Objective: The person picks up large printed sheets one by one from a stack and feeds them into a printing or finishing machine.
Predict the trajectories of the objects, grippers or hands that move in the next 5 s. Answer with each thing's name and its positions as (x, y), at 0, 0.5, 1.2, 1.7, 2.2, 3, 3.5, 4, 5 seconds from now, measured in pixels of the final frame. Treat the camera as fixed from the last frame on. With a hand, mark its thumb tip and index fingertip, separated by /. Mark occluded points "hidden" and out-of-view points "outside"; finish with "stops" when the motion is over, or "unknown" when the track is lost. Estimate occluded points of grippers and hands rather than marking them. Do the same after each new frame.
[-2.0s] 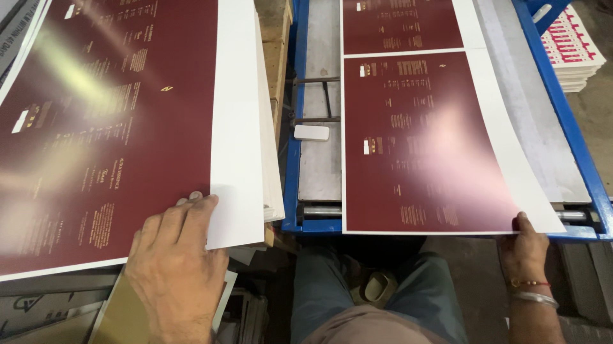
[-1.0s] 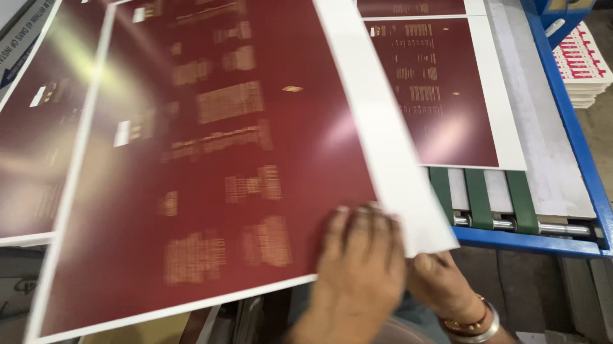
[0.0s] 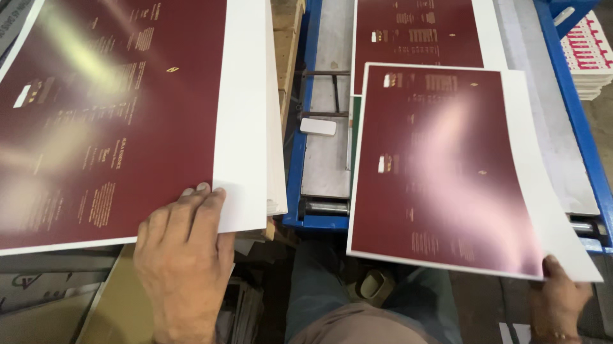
maroon printed sheet: (450, 162) (456, 170) (427, 30) (427, 30) (427, 30) (427, 30) (427, 30) (427, 30) hidden
maroon printed sheet: (129, 96) (133, 98) (130, 102) (158, 119) (334, 146) (436, 175) (443, 159) (415, 31) (415, 31)
maroon printed sheet: hidden hidden hidden outside outside (130, 95) (137, 95) (131, 95) (264, 149)
left hand: (225, 222)/(215, 189) (215, 214)/(211, 192) (224, 226)/(212, 193) (299, 226)/(299, 186) (323, 263)/(294, 216) (232, 212)/(215, 179) (222, 212)/(216, 188) (228, 216)/(216, 188) (373, 303)/(349, 245)
right hand: (553, 260)/(557, 253) (556, 274)/(561, 266) (517, 237)/(504, 233) (441, 242)/(412, 211) (491, 198)/(491, 188) (549, 277)/(549, 272) (552, 248)/(555, 241) (519, 236)/(510, 233) (461, 191)/(455, 174)

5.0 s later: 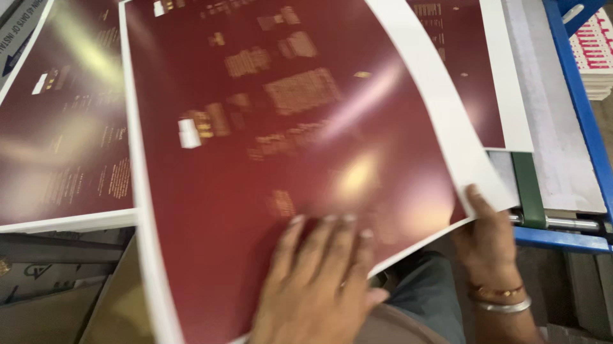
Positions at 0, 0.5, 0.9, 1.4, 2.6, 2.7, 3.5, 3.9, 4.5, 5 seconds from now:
maroon printed sheet: (292, 129) (452, 135) (458, 172) (445, 153) (434, 6) stops
maroon printed sheet: (77, 105) (140, 77) (157, 73) (155, 79) (151, 91) (162, 96) (407, 116) (445, 160) (445, 140) (416, 24)
maroon printed sheet: hidden hidden hidden hidden hidden hidden (127, 83) (142, 79) (143, 86) (144, 87)
left hand: (382, 294)/(360, 236) (240, 198)/(227, 163) (245, 202)/(228, 169) (237, 217)/(231, 185) (225, 190)/(217, 157) (230, 196)/(225, 166) (256, 209)/(238, 175) (248, 201)/(228, 171) (243, 200)/(224, 179) (242, 208)/(226, 177)
right hand: (469, 189)/(464, 172) (558, 225)/(564, 219) (569, 285)/(576, 282) (560, 248)/(562, 242) (462, 218)/(446, 210) (447, 221)/(427, 209) (535, 209)/(538, 199) (551, 262)/(555, 255) (538, 235)/(544, 229) (508, 234)/(500, 231)

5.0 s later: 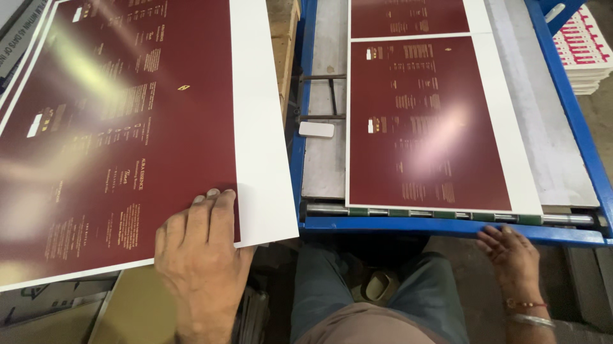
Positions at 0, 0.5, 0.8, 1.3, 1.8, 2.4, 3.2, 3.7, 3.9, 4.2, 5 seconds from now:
maroon printed sheet: (144, 115) (191, 134) (277, 138) (441, 140) (440, 179) (436, 151) (414, 21) stops
maroon printed sheet: hidden (34, 143) (34, 143) (127, 112) (138, 111) (127, 120) (115, 140) (278, 168) (377, 136) (415, 151) (433, 167)
maroon printed sheet: hidden hidden hidden hidden hidden hidden outside outside outside (95, 109) (132, 93)
left hand: (245, 222)/(227, 193) (333, 241)/(323, 206) (387, 289)/(359, 236) (240, 211)/(217, 184) (242, 214)/(217, 197) (242, 216)/(217, 200) (236, 202)/(229, 188) (372, 292)/(346, 237) (301, 248)/(265, 199) (230, 204)/(207, 175) (224, 205)/(205, 178)
right hand: (507, 227)/(499, 225) (443, 242)/(418, 215) (447, 209)/(441, 191) (538, 218)/(543, 209) (551, 272)/(554, 265) (538, 229)/(540, 224) (476, 217)/(456, 206) (477, 199)/(473, 183) (512, 199)/(518, 182) (532, 218)/(542, 210) (549, 267)/(553, 260)

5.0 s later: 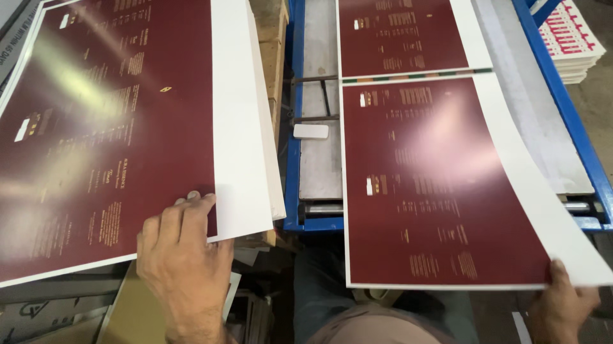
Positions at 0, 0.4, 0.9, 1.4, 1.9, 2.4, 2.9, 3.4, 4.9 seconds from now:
maroon printed sheet: (441, 174) (432, 143) (466, 108) (466, 108) (466, 108) (466, 108) (466, 108) (466, 108) hidden
maroon printed sheet: (129, 115) (125, 119) (146, 119) (160, 126) (303, 147) (407, 131) (446, 178) (442, 136) (412, 46)
maroon printed sheet: hidden hidden hidden hidden (101, 125) (101, 125) (144, 113) (141, 117) (427, 132)
left hand: (228, 221)/(207, 196) (224, 222)/(209, 197) (217, 219)/(208, 196) (219, 242)/(208, 204) (406, 260)/(394, 221) (284, 250)/(244, 212) (232, 229)/(215, 200) (222, 229)/(212, 210) (246, 226)/(210, 191)
right hand: (559, 265)/(563, 258) (527, 218)/(524, 216) (464, 271)/(454, 266) (454, 254)/(444, 247) (425, 248)/(399, 230) (535, 202)/(540, 190) (573, 268)/(573, 259) (542, 212)/(540, 207) (551, 205)/(548, 200)

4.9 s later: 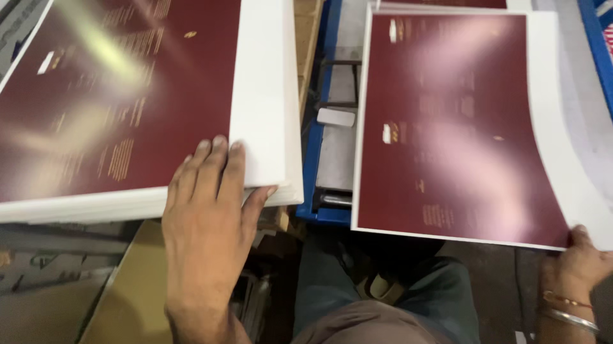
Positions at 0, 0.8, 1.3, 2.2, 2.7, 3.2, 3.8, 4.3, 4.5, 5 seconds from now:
maroon printed sheet: (460, 129) (464, 189) (464, 142) outside stops
maroon printed sheet: (148, 67) (159, 79) (157, 75) (183, 88) (357, 131) (483, 134) (488, 149) (476, 127) (452, 13) (452, 13)
maroon printed sheet: hidden hidden hidden hidden (114, 85) (162, 64) (173, 57) (165, 63) (159, 65) (161, 75)
left hand: (267, 190)/(237, 149) (240, 190)/(233, 166) (244, 193)/(235, 164) (264, 198)/(253, 170) (355, 283)/(331, 230) (245, 191)/(227, 158) (230, 189)/(223, 158) (238, 191)/(225, 162) (235, 198)/(223, 160) (232, 169)/(225, 137)
right hand: (582, 225)/(580, 219) (596, 315)/(588, 310) (577, 247)/(574, 241) (484, 231)/(461, 207) (526, 202)/(525, 187) (595, 246)/(607, 247) (591, 301)/(593, 296) (572, 238)/(565, 236) (566, 239)/(556, 236) (509, 225)/(491, 210)

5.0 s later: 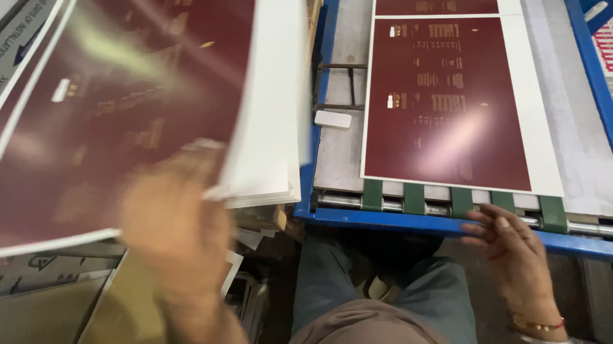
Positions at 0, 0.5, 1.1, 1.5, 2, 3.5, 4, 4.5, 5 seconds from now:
maroon printed sheet: (158, 86) (339, 114) (462, 157) (456, 192) (453, 153) (429, 21) stops
maroon printed sheet: hidden (103, 100) (152, 75) (167, 67) (164, 77) (329, 109) (468, 144) (457, 195) (455, 148)
maroon printed sheet: hidden hidden hidden hidden hidden (103, 90) (158, 73) (166, 70) (159, 78)
left hand: (230, 176)/(223, 146) (375, 276)/(352, 222) (249, 197)/(236, 164) (250, 192)/(233, 162) (241, 210)/(234, 177) (365, 273)/(340, 221) (245, 185)/(237, 159) (230, 178)/(224, 155) (244, 178)/(231, 161)
right hand: (500, 222)/(482, 208) (495, 195)/(493, 182) (567, 260)/(566, 255) (575, 311)/(581, 305) (569, 240)/(573, 233) (500, 196)/(501, 176) (578, 235)/(583, 230) (575, 311)/(578, 309) (562, 236)/(565, 235)

